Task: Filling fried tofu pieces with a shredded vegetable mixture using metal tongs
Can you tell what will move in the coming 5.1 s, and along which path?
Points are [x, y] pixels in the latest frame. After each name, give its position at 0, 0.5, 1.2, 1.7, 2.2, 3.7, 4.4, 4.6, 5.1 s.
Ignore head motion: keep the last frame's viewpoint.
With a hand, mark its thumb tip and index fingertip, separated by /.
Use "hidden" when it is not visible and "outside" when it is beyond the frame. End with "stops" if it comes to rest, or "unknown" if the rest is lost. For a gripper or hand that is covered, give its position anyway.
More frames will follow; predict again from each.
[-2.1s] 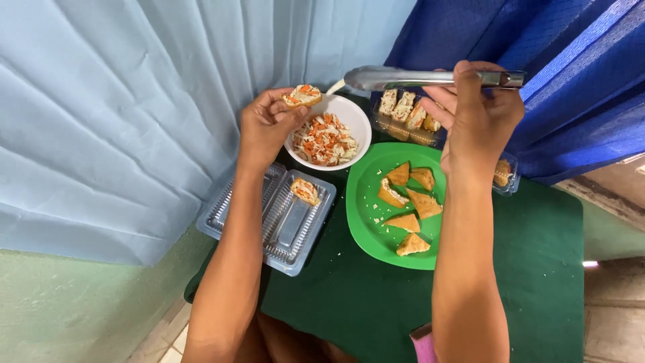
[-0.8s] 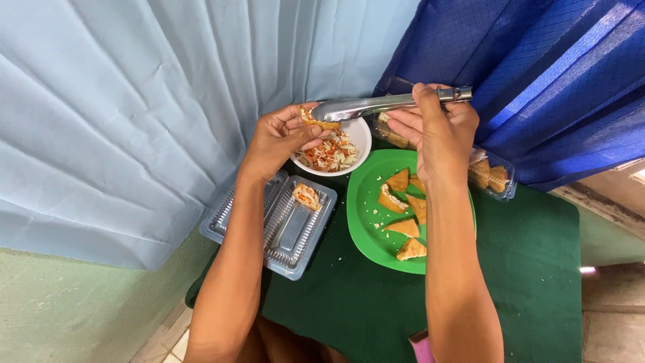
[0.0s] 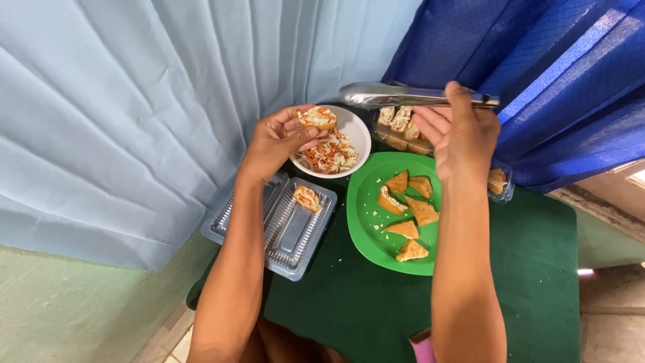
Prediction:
metal tongs: [416, 97] [371, 128] [353, 156] stops
stuffed fried tofu piece: [317, 118] [314, 115] [332, 127] [350, 204] [354, 240] [353, 261] [344, 250] [336, 246] [330, 234]
left hand: [317, 131]/[313, 108] [312, 125]/[308, 104] [327, 142]/[329, 120] [357, 235]/[352, 209] [358, 264]/[364, 247] [352, 293]/[366, 286] [341, 280]/[351, 265] [332, 270]/[339, 252] [324, 250]/[338, 241]
right hand: [456, 78]/[464, 96] [386, 112]/[403, 104] [415, 90]/[413, 84] [383, 237]/[373, 212] [374, 260]/[369, 252] [377, 298]/[369, 285] [352, 275]/[353, 266] [343, 267]/[339, 259] [340, 247]/[337, 236]

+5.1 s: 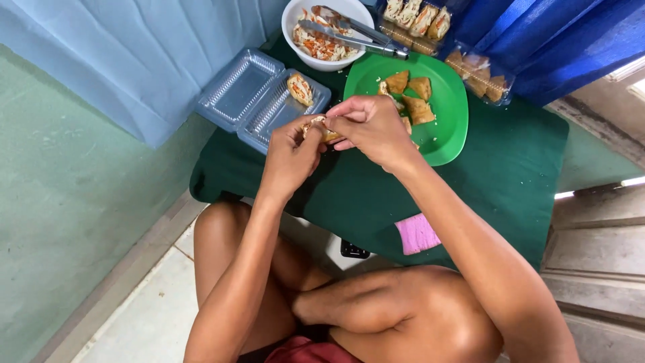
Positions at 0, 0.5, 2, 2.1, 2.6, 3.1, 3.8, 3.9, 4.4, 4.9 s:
stuffed fried tofu piece: [321, 130] [287, 96] [287, 101] stops
left hand: [315, 128]/[328, 122] [281, 90]/[282, 93] [275, 98]/[272, 83] [264, 98]/[271, 80] [261, 112]/[266, 81] [270, 116]/[265, 95] [285, 92]/[280, 90] [322, 96]/[325, 93] [381, 102]/[391, 95] [390, 135]/[393, 113]
right hand: [330, 124]/[328, 117] [302, 95]/[295, 88] [289, 115]/[297, 104] [288, 116]/[297, 104] [309, 103]/[312, 92] [320, 91]/[319, 81] [418, 78]/[429, 90] [422, 82]/[431, 95] [415, 105]/[418, 89] [434, 93]/[433, 75]

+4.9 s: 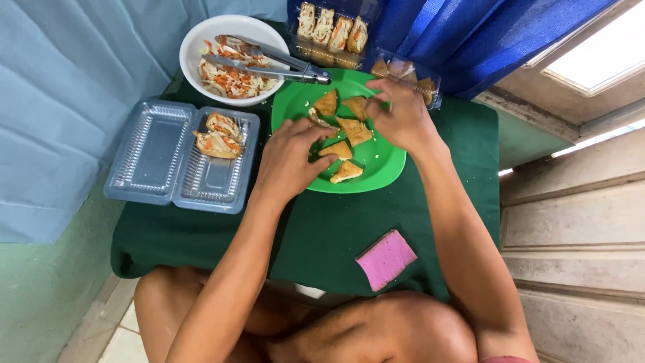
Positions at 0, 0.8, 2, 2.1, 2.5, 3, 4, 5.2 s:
large fried tofu triangle: [355, 131] [354, 119] [350, 127] [347, 124] [353, 119] [316, 112] [322, 125] [327, 135]
fried tofu triangle: [336, 151] [327, 133] [298, 117] [304, 120] [301, 123] [316, 161] stops
left hand: [335, 158]/[333, 134] [323, 141]/[319, 130] [306, 128]/[298, 103] [311, 131]/[305, 108] [309, 130]/[305, 107] [313, 125]/[308, 110] [314, 134]/[317, 118] [318, 147]/[322, 122]
right hand: [371, 106]/[366, 86] [369, 120]/[349, 106] [367, 108]/[365, 96] [354, 123]/[359, 109] [361, 119]/[363, 108] [325, 128]/[327, 120] [322, 137]/[324, 118] [335, 136]/[332, 119]

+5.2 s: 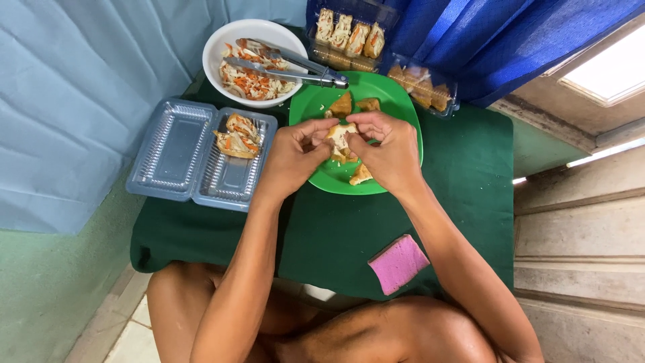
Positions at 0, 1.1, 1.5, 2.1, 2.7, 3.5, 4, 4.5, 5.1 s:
left hand: [332, 149]/[336, 124] [326, 137]/[331, 119] [332, 134]/[334, 116] [329, 144]/[333, 122] [333, 144]/[335, 132] [329, 138]/[334, 121] [328, 140]/[329, 122] [327, 133]/[328, 118] [331, 135]/[332, 118]
right hand: [350, 138]/[347, 122] [334, 145]/[338, 129] [344, 138]/[345, 127] [347, 137]/[342, 120] [352, 129]/[347, 123] [340, 142]/[339, 128] [340, 132]/[340, 122] [334, 143]/[336, 131] [337, 149]/[339, 138]

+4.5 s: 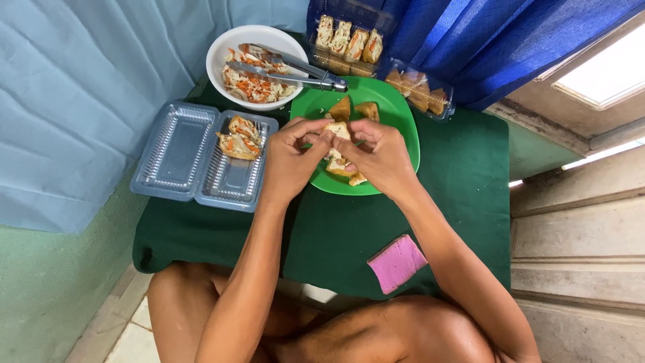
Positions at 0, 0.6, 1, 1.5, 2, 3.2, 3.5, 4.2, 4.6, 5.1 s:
right hand: [333, 145]/[336, 134] [337, 152]/[338, 141] [338, 148]/[337, 135] [334, 141]/[343, 126] [346, 136]/[340, 130] [344, 137]/[343, 127] [346, 135]/[347, 126] [351, 136]/[349, 126] [342, 141]/[340, 131] [345, 140]/[342, 130]

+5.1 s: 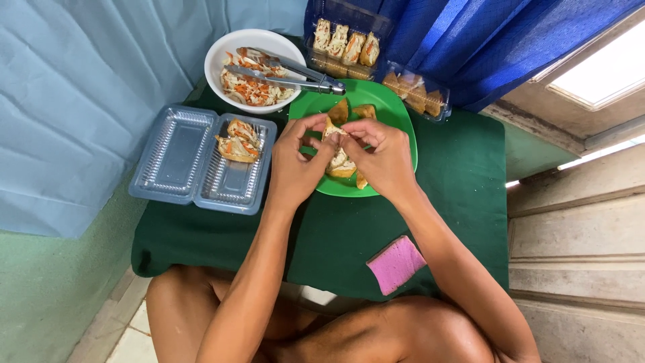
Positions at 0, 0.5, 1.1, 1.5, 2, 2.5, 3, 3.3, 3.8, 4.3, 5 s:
large fried tofu triangle: [335, 136] [340, 135] [338, 124] [344, 121] [340, 122] [339, 126] [338, 127] [335, 127] [338, 139] stops
left hand: [335, 135]/[328, 116] [323, 137]/[329, 121] [325, 133]/[328, 120] [322, 129]/[324, 116] [326, 132]/[327, 120] [328, 134]/[330, 123] [326, 131]/[330, 121] [316, 129]/[323, 117] [327, 134]/[326, 120] [325, 148]/[334, 118] [327, 148]/[339, 120]
right hand: [343, 142]/[341, 131] [345, 131]/[352, 115] [334, 133]/[335, 129] [333, 134]/[343, 113] [338, 128]/[338, 127] [332, 135]/[337, 126] [335, 134]/[336, 133] [355, 122]/[346, 120] [348, 135]/[347, 131] [350, 134]/[345, 133] [347, 139]/[348, 135]

